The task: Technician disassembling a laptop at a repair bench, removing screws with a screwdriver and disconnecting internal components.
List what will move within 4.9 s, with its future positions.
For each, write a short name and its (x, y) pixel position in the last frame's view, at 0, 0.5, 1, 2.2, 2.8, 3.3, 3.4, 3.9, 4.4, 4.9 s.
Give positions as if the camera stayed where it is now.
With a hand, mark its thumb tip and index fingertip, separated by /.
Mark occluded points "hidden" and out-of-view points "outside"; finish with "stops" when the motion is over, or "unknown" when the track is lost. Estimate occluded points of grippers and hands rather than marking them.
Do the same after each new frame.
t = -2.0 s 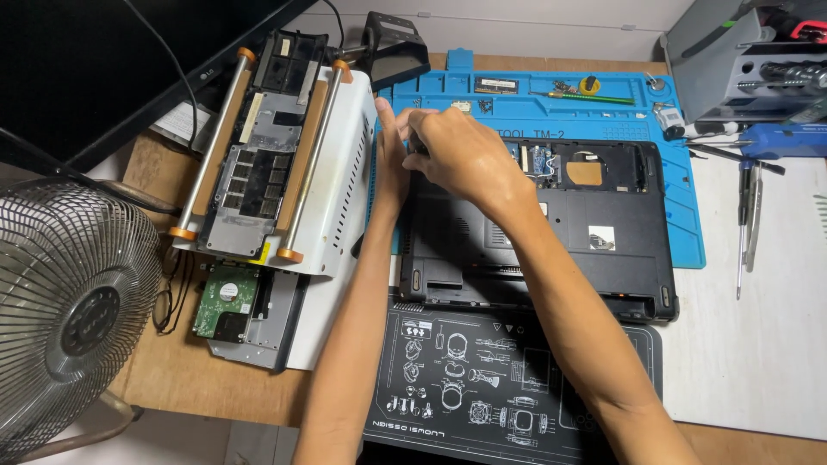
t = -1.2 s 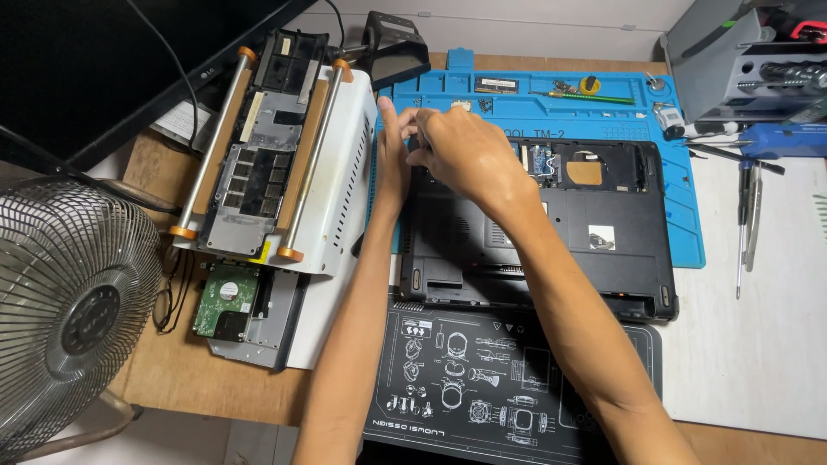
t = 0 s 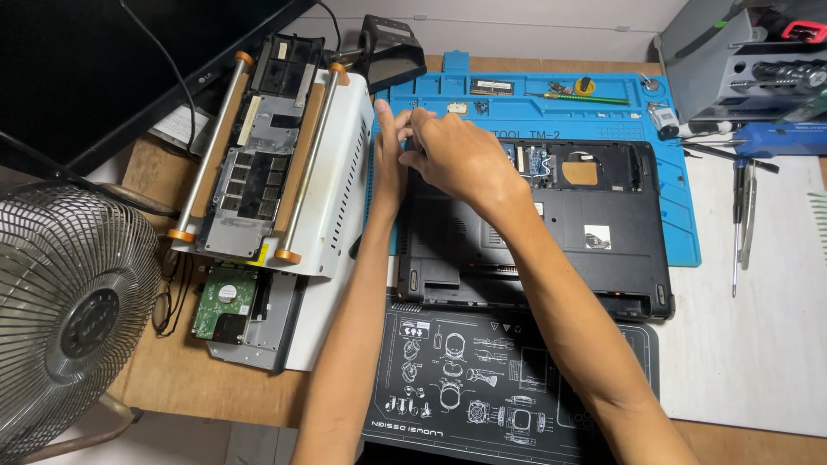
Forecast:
black precision screwdriver with silver cap: (411, 142) (412, 143) (411, 145) (410, 144) (411, 145) (419, 138) (425, 135) (475, 205) (612, 220) (710, 299)
left hand: (378, 103)/(437, 111) (379, 101)/(436, 110) (379, 105)/(437, 112) (380, 103)/(440, 112) (385, 102)/(428, 106) (378, 105)/(431, 136) (379, 105)/(437, 128) (376, 110)/(436, 122) (381, 113)/(439, 120) (393, 105)/(444, 119)
right hand: (413, 157)/(421, 138) (415, 155)/(421, 137) (413, 161)/(418, 138) (419, 157)/(420, 137) (414, 162)/(413, 128) (426, 140)/(430, 135) (426, 140)/(432, 134) (451, 219)/(456, 199) (599, 224)/(602, 207) (701, 307)/(744, 284)

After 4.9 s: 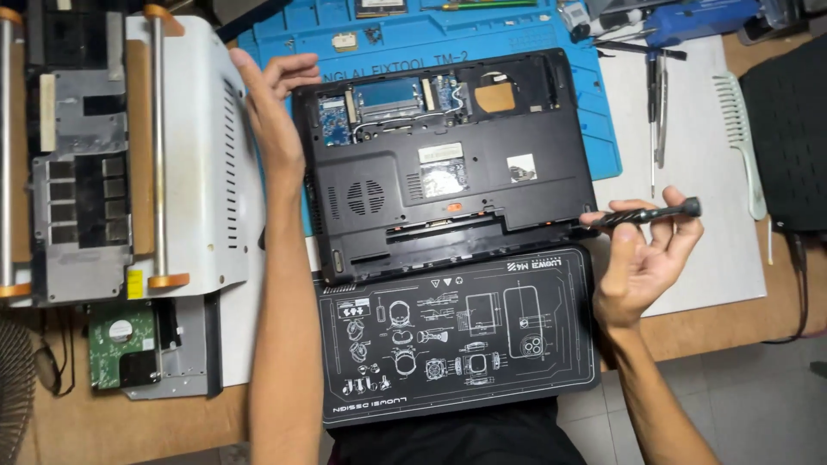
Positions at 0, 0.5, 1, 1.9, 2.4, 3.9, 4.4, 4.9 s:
black precision screwdriver with silver cap: (636, 216) (618, 238) (612, 240) (614, 243) (616, 232) (609, 236) (610, 236) (611, 229)
left hand: (236, 61)/(319, 62) (236, 59)/(316, 63) (236, 60)/(315, 62) (225, 63)/(310, 64) (230, 63)/(312, 65) (286, 64)/(319, 67) (296, 65)/(321, 64) (327, 68)/(344, 69)
right hand: (629, 226)/(667, 194) (606, 243)/(652, 248) (603, 245)/(647, 252) (602, 244)/(645, 253) (607, 241)/(654, 239) (593, 239)/(643, 244) (590, 241)/(648, 245) (601, 242)/(651, 230)

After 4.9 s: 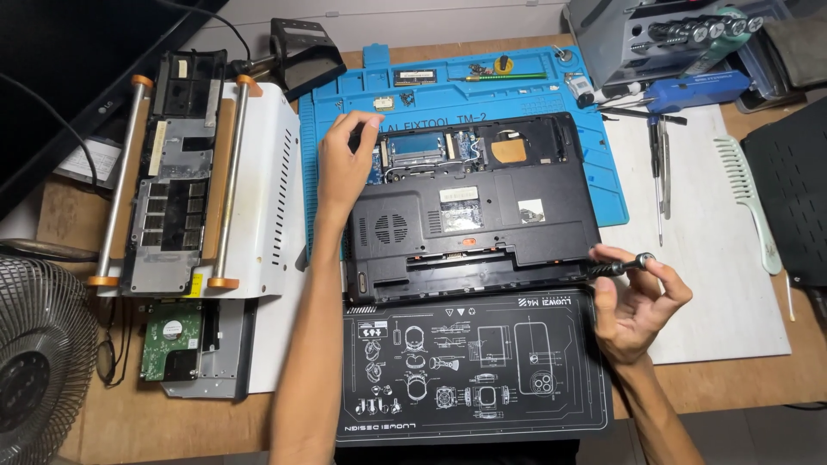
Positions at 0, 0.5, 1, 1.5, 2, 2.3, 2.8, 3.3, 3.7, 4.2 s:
black precision screwdriver with silver cap: (612, 267) (610, 272) (615, 269) (614, 268) (632, 275) (624, 281) (569, 261) (487, 288) (492, 283) (487, 293)
left hand: (373, 122)/(386, 123) (525, 191)/(524, 194) (554, 269)/(552, 260) (562, 276)/(562, 270) (564, 279)/(567, 270) (560, 271)/(554, 278) (494, 221)/(476, 217) (455, 225)/(444, 214) (455, 227)/(446, 214) (459, 219)/(451, 209)
right hand: (604, 279)/(648, 268) (612, 283)/(644, 273) (612, 280)/(652, 274) (619, 280)/(653, 269) (624, 279)/(678, 286) (612, 282)/(673, 295) (557, 270)/(605, 265) (486, 296)/(496, 293) (491, 294)/(505, 286) (485, 304)/(496, 297)

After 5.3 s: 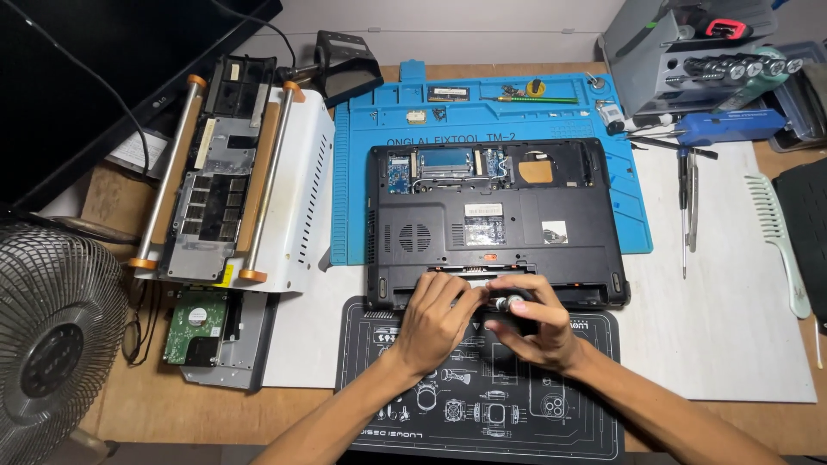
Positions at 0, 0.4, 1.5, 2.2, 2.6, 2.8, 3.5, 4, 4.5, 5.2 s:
black precision screwdriver with silver cap: (505, 304) (508, 304) (505, 301) (501, 303) (505, 298) (515, 305) (515, 301) (444, 272) (424, 299) (401, 310)
left hand: (480, 296)/(482, 293) (475, 296)/(481, 294) (477, 297)/(478, 298) (478, 302)/(480, 300) (481, 307)/(480, 306) (482, 306)/(482, 303) (450, 280)/(451, 278) (394, 227)/(393, 228) stops
right hand: (488, 318)/(511, 307) (497, 314)/(514, 310) (498, 314)/(515, 304) (493, 312)/(512, 302) (495, 311)/(515, 300) (501, 314)/(532, 307) (501, 309)/(542, 307) (439, 287)/(465, 262) (421, 311)/(436, 295) (402, 321)/(407, 314)

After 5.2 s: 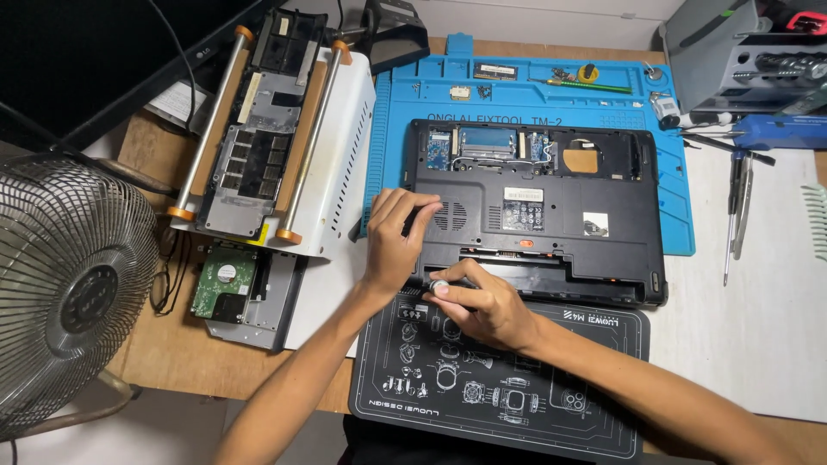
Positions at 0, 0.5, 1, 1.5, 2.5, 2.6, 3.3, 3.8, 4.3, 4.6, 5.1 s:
black precision screwdriver with silver cap: (435, 287) (434, 295) (436, 275) (432, 277) (435, 279) (438, 274) (434, 283) (433, 282) (441, 277) (486, 278) (504, 240)
right hand: (434, 298)/(442, 290) (432, 311)/(437, 305) (438, 294)/(439, 280) (429, 295)/(432, 278) (431, 296)/(437, 279) (435, 294)/(438, 279) (432, 297)/(432, 284) (431, 299)/(434, 282) (439, 293)/(446, 271) (470, 271)/(475, 267) (488, 238)/(495, 231)

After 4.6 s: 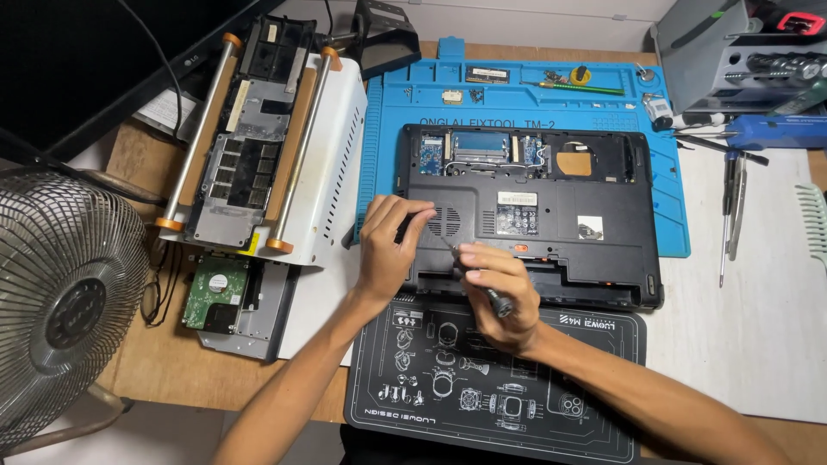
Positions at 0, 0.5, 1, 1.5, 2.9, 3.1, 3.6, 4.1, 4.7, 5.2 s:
black precision screwdriver with silver cap: (481, 284) (497, 246) (493, 239) (486, 301) (451, 345) (453, 341) stops
left hand: (432, 209)/(433, 211) (438, 217)/(440, 215) (444, 221)/(448, 220) (441, 216)/(442, 216) (435, 145)/(435, 149) (423, 97)/(424, 103) (420, 93)/(420, 94) (423, 91)/(423, 93) (420, 72)/(424, 103) (421, 73)/(425, 99)
right hand: (464, 277)/(469, 273) (482, 243)/(489, 236) (482, 241)/(487, 233) (453, 301)/(461, 291) (433, 339)/(433, 332) (440, 337)/(434, 327) (441, 332)/(434, 324) (443, 336)/(434, 325) (452, 316)/(436, 319) (440, 321)/(435, 319)

